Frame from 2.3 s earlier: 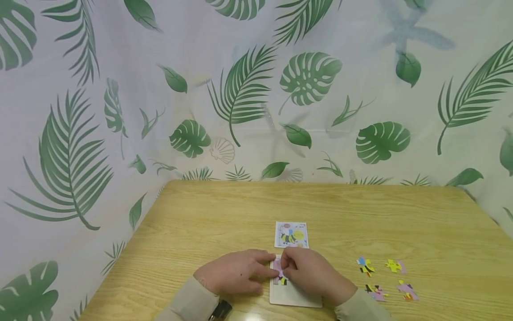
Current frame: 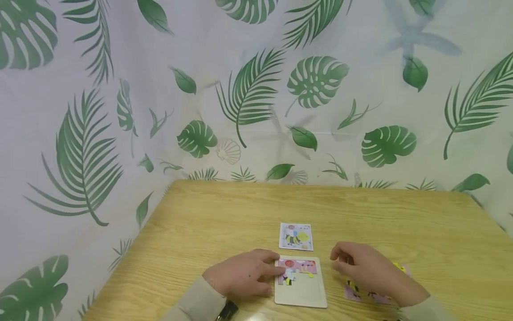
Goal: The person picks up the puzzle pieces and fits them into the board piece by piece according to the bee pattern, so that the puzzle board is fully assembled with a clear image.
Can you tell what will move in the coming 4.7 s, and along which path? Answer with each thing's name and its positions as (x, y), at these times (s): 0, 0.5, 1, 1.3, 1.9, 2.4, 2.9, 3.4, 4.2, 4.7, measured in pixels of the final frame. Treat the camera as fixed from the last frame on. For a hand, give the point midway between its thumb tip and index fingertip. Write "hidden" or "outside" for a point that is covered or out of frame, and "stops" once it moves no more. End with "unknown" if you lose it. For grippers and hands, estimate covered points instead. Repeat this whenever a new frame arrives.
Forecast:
blue-wing striped puzzle piece: (369, 268) (369, 268) (369, 268) (369, 268) (368, 267) (370, 265) (355, 255) (317, 266) (299, 278) (297, 278)
right hand: (332, 254) (359, 253) (365, 254) (363, 257) (364, 259) (365, 252) (356, 244) (319, 248) (303, 262) (302, 262)

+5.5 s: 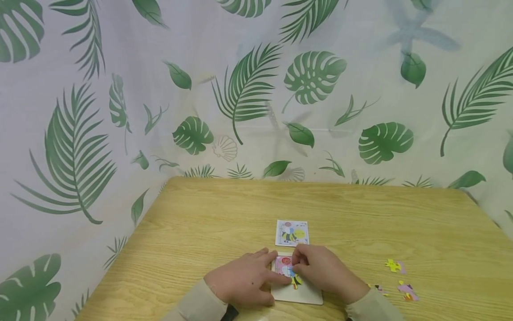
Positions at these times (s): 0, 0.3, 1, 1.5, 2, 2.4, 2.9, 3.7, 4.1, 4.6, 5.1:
right hand: (298, 258) (299, 257) (299, 255) (300, 258) (300, 257) (301, 258) (303, 258) (309, 252) (336, 246) (380, 245) (396, 245)

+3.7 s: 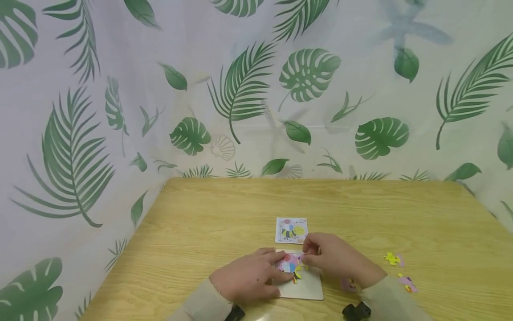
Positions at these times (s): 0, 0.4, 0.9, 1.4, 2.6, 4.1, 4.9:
yellow bee-face puzzle piece: (394, 259) (394, 259) (394, 259) (394, 259) (393, 259) (382, 255) (335, 263)
right hand: (308, 249) (334, 242) (378, 239) (394, 239) (392, 251) (381, 242) (338, 249)

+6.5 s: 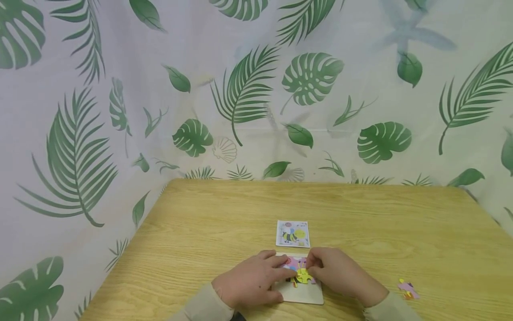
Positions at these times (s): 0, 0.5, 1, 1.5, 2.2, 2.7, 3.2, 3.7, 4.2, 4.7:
right hand: (312, 261) (312, 260) (313, 261) (314, 261) (315, 260) (315, 261) (312, 264) (331, 250) (350, 261) (346, 270)

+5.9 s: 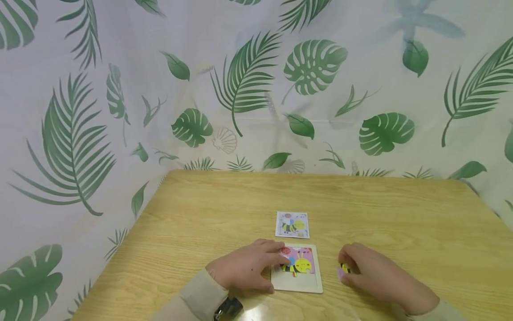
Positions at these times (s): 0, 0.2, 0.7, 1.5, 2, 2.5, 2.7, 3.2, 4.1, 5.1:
pink corner puzzle piece with stripes: (343, 272) (343, 273) (337, 274) (298, 276) (282, 274) (282, 275) (283, 275) stops
right hand: (341, 262) (341, 262) (336, 262) (302, 257) (289, 259) (288, 259) (290, 258) (293, 256) (298, 257) (373, 271)

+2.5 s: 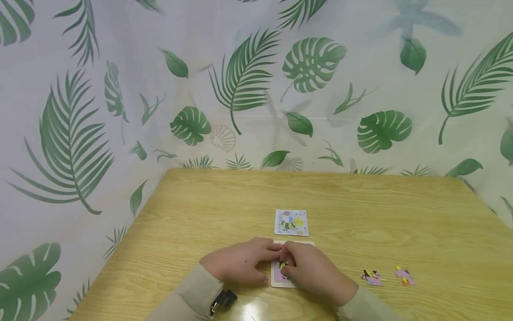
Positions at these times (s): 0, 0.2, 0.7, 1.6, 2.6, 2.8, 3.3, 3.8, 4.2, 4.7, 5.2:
pink bee-legs puzzle piece: (372, 277) (372, 277) (372, 277) (372, 277) (373, 278) (370, 278) (358, 280) (317, 273) (294, 274) stops
left hand: (283, 257) (282, 259) (280, 264) (285, 267) (284, 267) (284, 267) (284, 267) (282, 267) (281, 266) (285, 269) (286, 270)
right hand: (287, 257) (289, 256) (292, 253) (297, 254) (371, 268) (370, 269) (358, 270) (323, 258) (302, 259) stops

